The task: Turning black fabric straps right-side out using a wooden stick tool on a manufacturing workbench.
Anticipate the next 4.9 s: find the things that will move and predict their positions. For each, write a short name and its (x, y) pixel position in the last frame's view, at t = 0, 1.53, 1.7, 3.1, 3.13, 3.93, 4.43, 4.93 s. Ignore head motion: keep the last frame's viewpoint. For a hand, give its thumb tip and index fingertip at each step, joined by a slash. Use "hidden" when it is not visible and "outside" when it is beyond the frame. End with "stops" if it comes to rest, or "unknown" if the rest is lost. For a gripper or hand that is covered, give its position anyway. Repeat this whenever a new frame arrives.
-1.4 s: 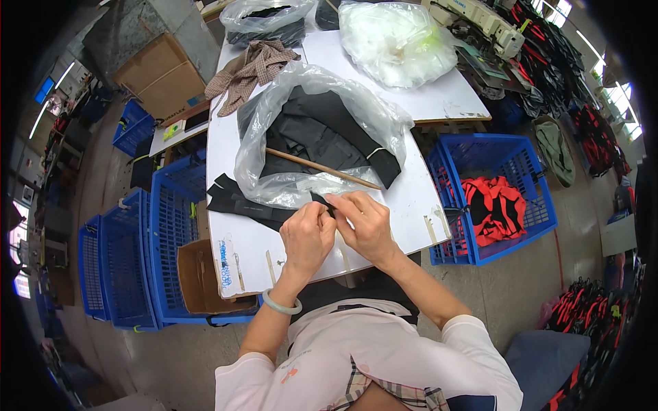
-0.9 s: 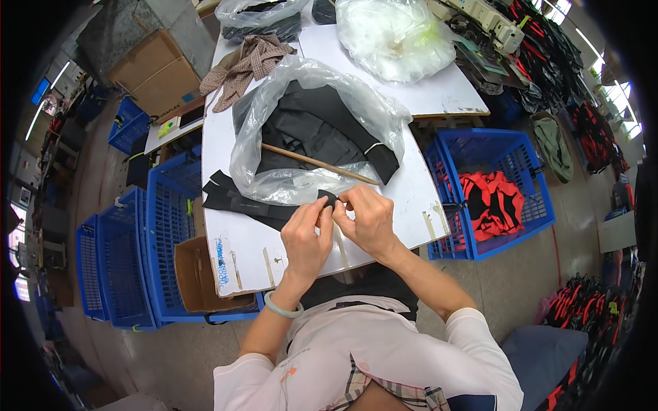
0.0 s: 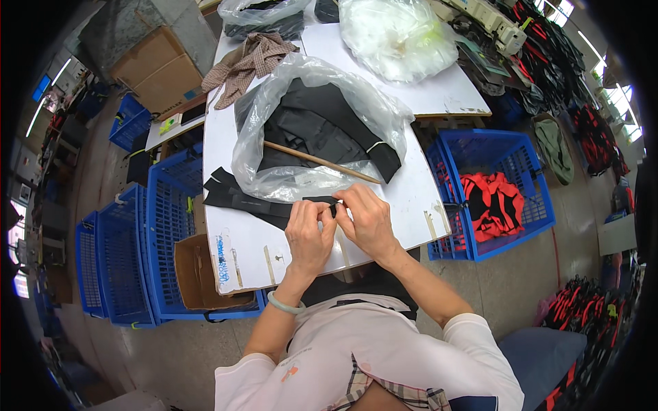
black fabric tube strap: (323, 202) (324, 162) (331, 159) (316, 170) (318, 172) (329, 185) (329, 184) (331, 180)
left hand: (326, 214)/(324, 210) (318, 190)/(320, 187) (320, 191)/(322, 187) (302, 165)/(305, 178) (303, 165)/(307, 178) (318, 181)/(321, 189) (315, 176)/(317, 175) (321, 182)/(320, 174)
right hand: (341, 204)/(346, 201) (332, 185)/(333, 177) (335, 181)/(336, 166) (327, 175)/(332, 152) (329, 175)/(330, 154) (336, 179)/(323, 162) (342, 186)/(337, 174) (341, 181)/(345, 174)

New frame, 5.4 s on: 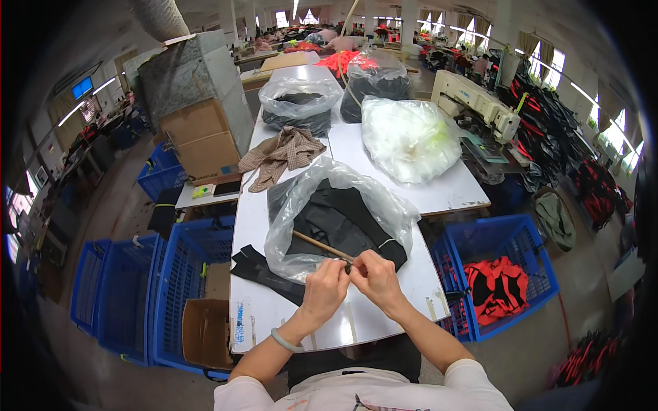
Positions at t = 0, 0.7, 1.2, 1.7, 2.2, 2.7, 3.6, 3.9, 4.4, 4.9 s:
black fabric tube strap: (349, 267) (347, 256) (356, 254) (357, 257) (352, 260) (332, 270) (338, 262) (332, 265) (325, 255) (310, 257)
left hand: (343, 271)/(344, 264) (337, 263)/(341, 248) (340, 268)/(345, 254) (337, 261)/(347, 251) (329, 250)/(341, 241) (340, 258)/(346, 252) (326, 236)/(331, 255) (339, 244)/(337, 259) (322, 232)/(323, 251) (302, 235)/(308, 254)
right hand: (355, 267)/(362, 265) (359, 263)/(364, 256) (375, 263)/(376, 252) (370, 265)/(368, 267) (363, 265)/(352, 280) (335, 276)/(331, 296) (348, 266)/(348, 279) (340, 280)/(332, 270) (331, 276)/(322, 263) (338, 286)/(322, 260)

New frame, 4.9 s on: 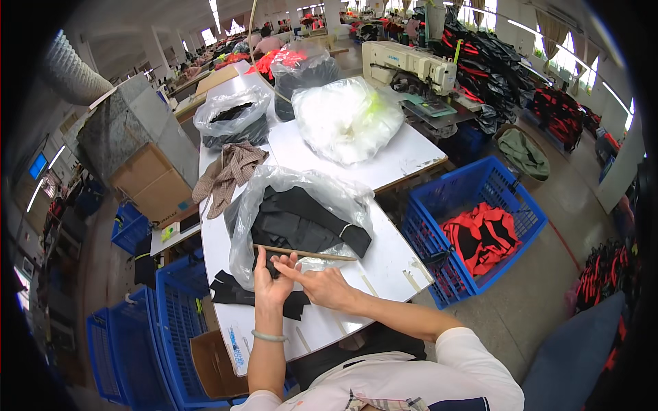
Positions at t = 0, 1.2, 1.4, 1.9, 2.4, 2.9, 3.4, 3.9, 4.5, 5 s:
wooden stick: (305, 254) (305, 254) (305, 254) (305, 254) (305, 254) (301, 252) (308, 276) (291, 295) (280, 288) (270, 283)
black fabric tube strap: (272, 265) (296, 266) (286, 266) (282, 278) (274, 272) (252, 273) (235, 276) (244, 268) (212, 272) (221, 274)
left hand: (259, 246)/(270, 262) (288, 246)/(295, 263) (277, 244)/(283, 261) (267, 253)/(279, 269) (288, 256)/(290, 273) (245, 255)/(256, 268) (218, 262)/(234, 270) (271, 267)/(282, 284) (209, 266)/(237, 280) (215, 274)/(251, 284)
right hand: (308, 285)/(282, 265) (304, 285)/(293, 272) (301, 289)/(293, 277) (311, 302)/(291, 283) (297, 302)/(293, 288) (317, 264)/(316, 254) (371, 297)/(363, 289) (330, 313)/(321, 304) (344, 312)/(332, 303) (330, 312)/(317, 306)

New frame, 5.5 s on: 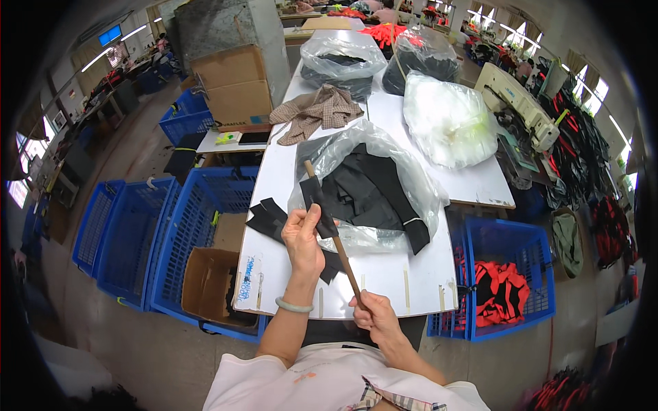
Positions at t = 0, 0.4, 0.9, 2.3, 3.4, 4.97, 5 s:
wooden stick: (336, 238) (350, 249) (368, 209) (373, 216) stops
black fabric tube strap: (319, 207) (282, 195) (346, 250) (380, 229) (362, 249) (328, 251) (327, 250)
curved black fabric piece: hidden hidden hidden (391, 170) (394, 268) (374, 281) (371, 284)
left hand: (315, 207)/(315, 219) (285, 194)/(282, 205) (353, 248)/(343, 244) (383, 233)/(386, 226) (381, 259)/(380, 264) (349, 244)/(346, 247) (347, 242)/(343, 245)
right hand: (364, 293)/(353, 305) (393, 286)/(389, 293) (380, 236)/(385, 230) (393, 160)/(400, 157) (384, 279)/(396, 257) (358, 282)/(361, 274) (356, 284)/(360, 273)

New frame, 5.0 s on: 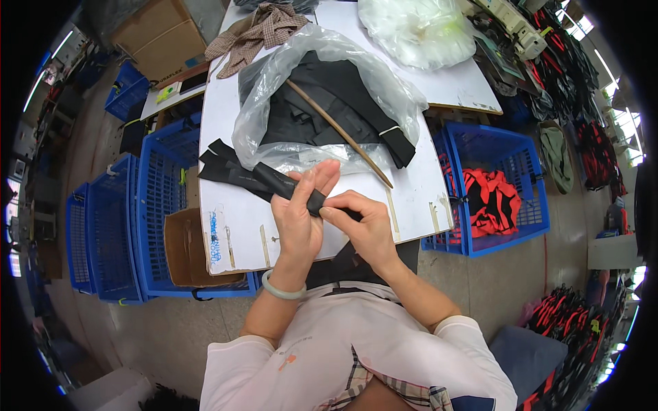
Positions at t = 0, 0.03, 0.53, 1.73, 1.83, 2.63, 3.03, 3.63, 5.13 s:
black fabric tube strap: (286, 186) (284, 186) (267, 170) (309, 187) (317, 180) (308, 177) (308, 179) (311, 164) (401, 178)
curved black fabric piece: (350, 213) (346, 217) (345, 202) (386, 205) (394, 210) (369, 217) hidden hidden hidden
left hand: (310, 172)/(306, 177) (306, 171)/(303, 175) (284, 154)/(280, 151) (310, 164)/(319, 167) (319, 161)/(327, 163) (331, 166)/(327, 165) (321, 159)/(319, 152) (345, 162)/(349, 161) (373, 184)/(364, 178)
right hand: (330, 218)/(333, 207) (329, 220)/(331, 206) (336, 226)/(351, 186) (375, 209)/(379, 204) (382, 211)/(389, 209) (344, 225)/(350, 210) (334, 230)/(331, 210) (331, 228)/(333, 202) (453, 160)/(460, 193)

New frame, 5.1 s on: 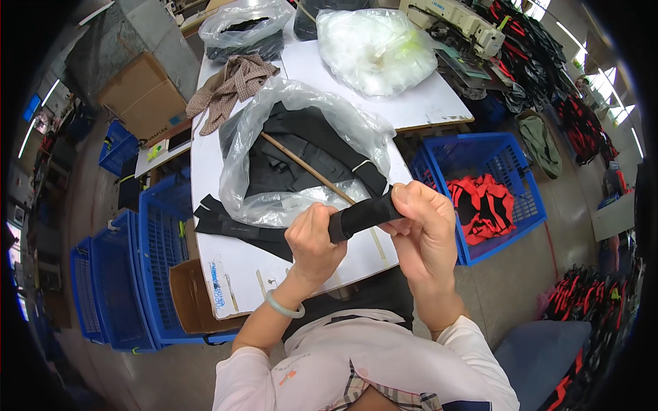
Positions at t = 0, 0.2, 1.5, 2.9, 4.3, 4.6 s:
black fabric tube strap: (364, 216) (370, 210) (350, 224) (318, 231) (226, 247) (226, 247)
left hand: (347, 222)/(335, 220) (368, 235)/(357, 234) (359, 235)/(370, 241) (303, 206)/(318, 197) (310, 191)/(298, 181) (322, 186)/(311, 178)
right hand: (400, 195)/(413, 222) (400, 173)/(409, 200) (350, 169)/(353, 179) (344, 241)/(346, 238) (346, 194)/(349, 190) (344, 189)/(347, 186)

